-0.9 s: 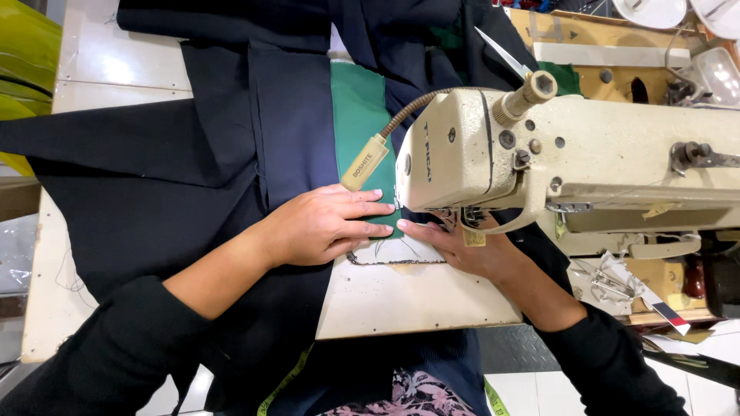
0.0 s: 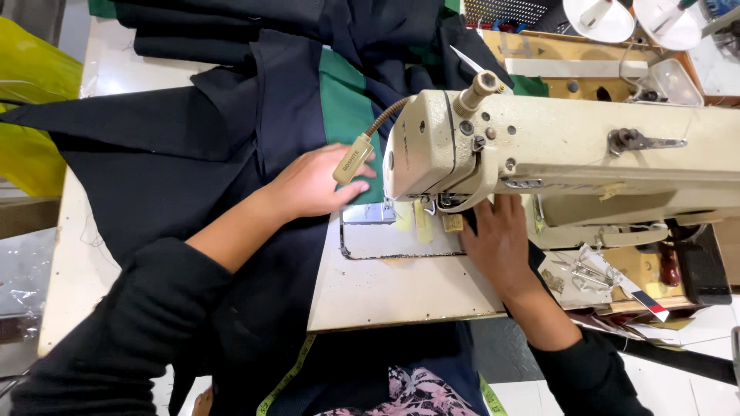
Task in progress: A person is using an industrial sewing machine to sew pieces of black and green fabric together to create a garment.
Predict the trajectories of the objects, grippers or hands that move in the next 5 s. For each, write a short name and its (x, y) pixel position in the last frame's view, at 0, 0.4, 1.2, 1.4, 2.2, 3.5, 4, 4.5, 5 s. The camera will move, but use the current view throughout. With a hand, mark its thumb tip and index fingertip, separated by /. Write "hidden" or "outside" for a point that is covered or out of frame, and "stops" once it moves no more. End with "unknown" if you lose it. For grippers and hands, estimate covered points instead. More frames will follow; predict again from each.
black and navy garment with green panel: (289, 144) (287, 138) (204, 135) (171, 179) (180, 226) (229, 264) (237, 266) stops
small metal scissors: (584, 273) (584, 273) (581, 273) (575, 253) (297, 215) (511, 259) (511, 259) (511, 257) (263, 213)
left hand: (365, 186)/(371, 172) (378, 160)/(364, 146) (254, 160)/(240, 155) (251, 184)/(264, 176) (248, 197)/(263, 170) (250, 202)/(245, 192) (241, 154)/(246, 164) (204, 145)/(223, 144) (207, 145)/(219, 159)
right hand: (460, 214)/(469, 185) (478, 161)/(480, 145) (590, 289)/(590, 276) (582, 277)/(578, 258) (299, 226)/(302, 207) (318, 184)/(314, 175) (537, 254)/(532, 237) (523, 274)/(517, 249) (279, 220)/(255, 189)

